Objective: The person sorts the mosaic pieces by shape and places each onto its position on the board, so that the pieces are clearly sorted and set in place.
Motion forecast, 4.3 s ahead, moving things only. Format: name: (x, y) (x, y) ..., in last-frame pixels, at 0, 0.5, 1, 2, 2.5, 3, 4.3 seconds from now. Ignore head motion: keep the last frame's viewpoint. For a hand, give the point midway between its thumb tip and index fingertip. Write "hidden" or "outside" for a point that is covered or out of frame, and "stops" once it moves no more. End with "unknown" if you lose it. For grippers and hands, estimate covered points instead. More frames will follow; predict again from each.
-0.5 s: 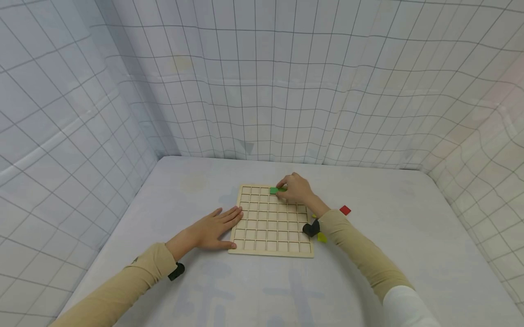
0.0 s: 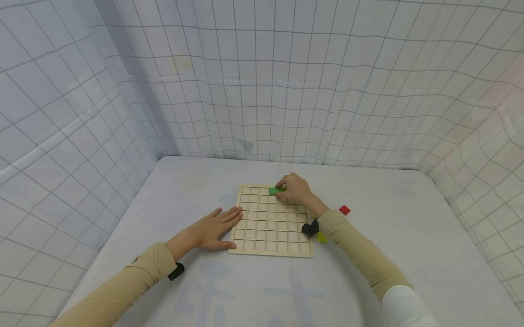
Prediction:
right hand: (267, 192) (269, 191) (278, 188) (301, 190) (314, 195) (329, 201) (337, 221)

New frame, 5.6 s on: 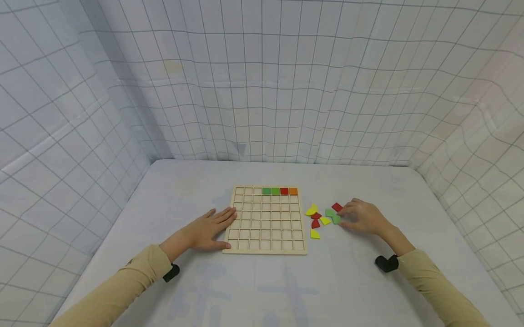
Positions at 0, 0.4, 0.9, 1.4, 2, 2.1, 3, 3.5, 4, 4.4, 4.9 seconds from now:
light green square tile: (337, 220) (336, 217) (327, 211) (311, 206) (296, 202) (294, 201) (272, 193) (266, 191) (260, 189) stops
right hand: (331, 220) (329, 217) (320, 212) (306, 206) (290, 203) (288, 202) (266, 195) (259, 191) (253, 191) stops

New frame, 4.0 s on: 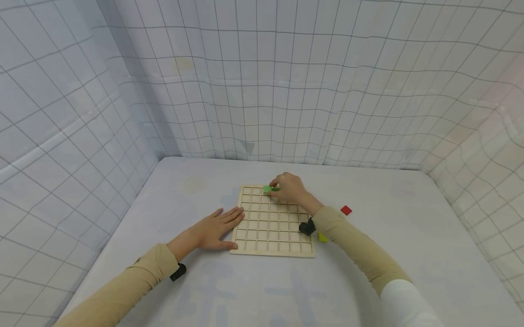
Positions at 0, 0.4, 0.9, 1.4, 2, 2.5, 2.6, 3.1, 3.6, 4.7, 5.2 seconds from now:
right hand: (260, 190) (259, 190) (258, 191) (259, 191) (264, 191) (275, 190) (278, 190) (296, 188) (313, 192) (342, 202) (347, 206)

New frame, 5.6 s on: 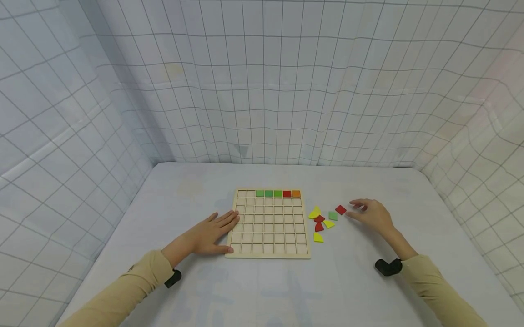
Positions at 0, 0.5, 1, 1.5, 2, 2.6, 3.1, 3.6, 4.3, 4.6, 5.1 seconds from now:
red square tile: (341, 210) (341, 210) (341, 210) (339, 208) (338, 208) (331, 203) (318, 197) (304, 195) (283, 191) (275, 191) (265, 190)
right hand: (340, 209) (338, 210) (336, 212) (334, 211) (334, 210) (326, 205) (312, 200) (298, 197) (278, 193) (270, 192) (259, 192)

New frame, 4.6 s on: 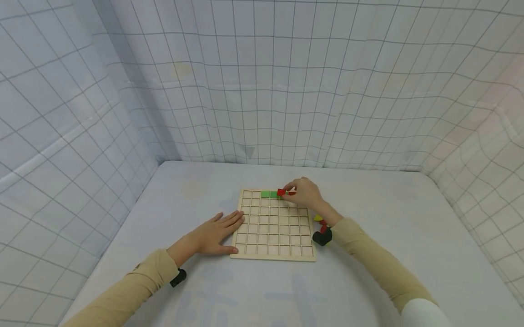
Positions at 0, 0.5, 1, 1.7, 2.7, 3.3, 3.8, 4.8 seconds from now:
red square tile: (281, 193) (270, 191) (264, 191) (258, 193) stops
right hand: (275, 193) (265, 192) (258, 192) (251, 193) (250, 195) (256, 193) (267, 193) (302, 192)

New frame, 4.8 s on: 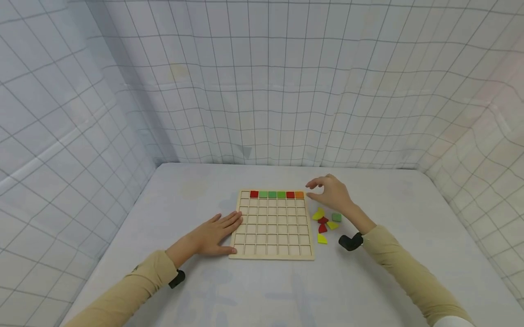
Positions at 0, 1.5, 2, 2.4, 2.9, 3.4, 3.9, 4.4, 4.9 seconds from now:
light green square tile: (337, 217) (337, 217) (337, 217) (337, 217) (337, 217) (337, 218) (333, 212) (323, 208) (308, 203)
right hand: (299, 191) (332, 214) (332, 218) (332, 219) (333, 219) (332, 219) (328, 214) (317, 209) (302, 204)

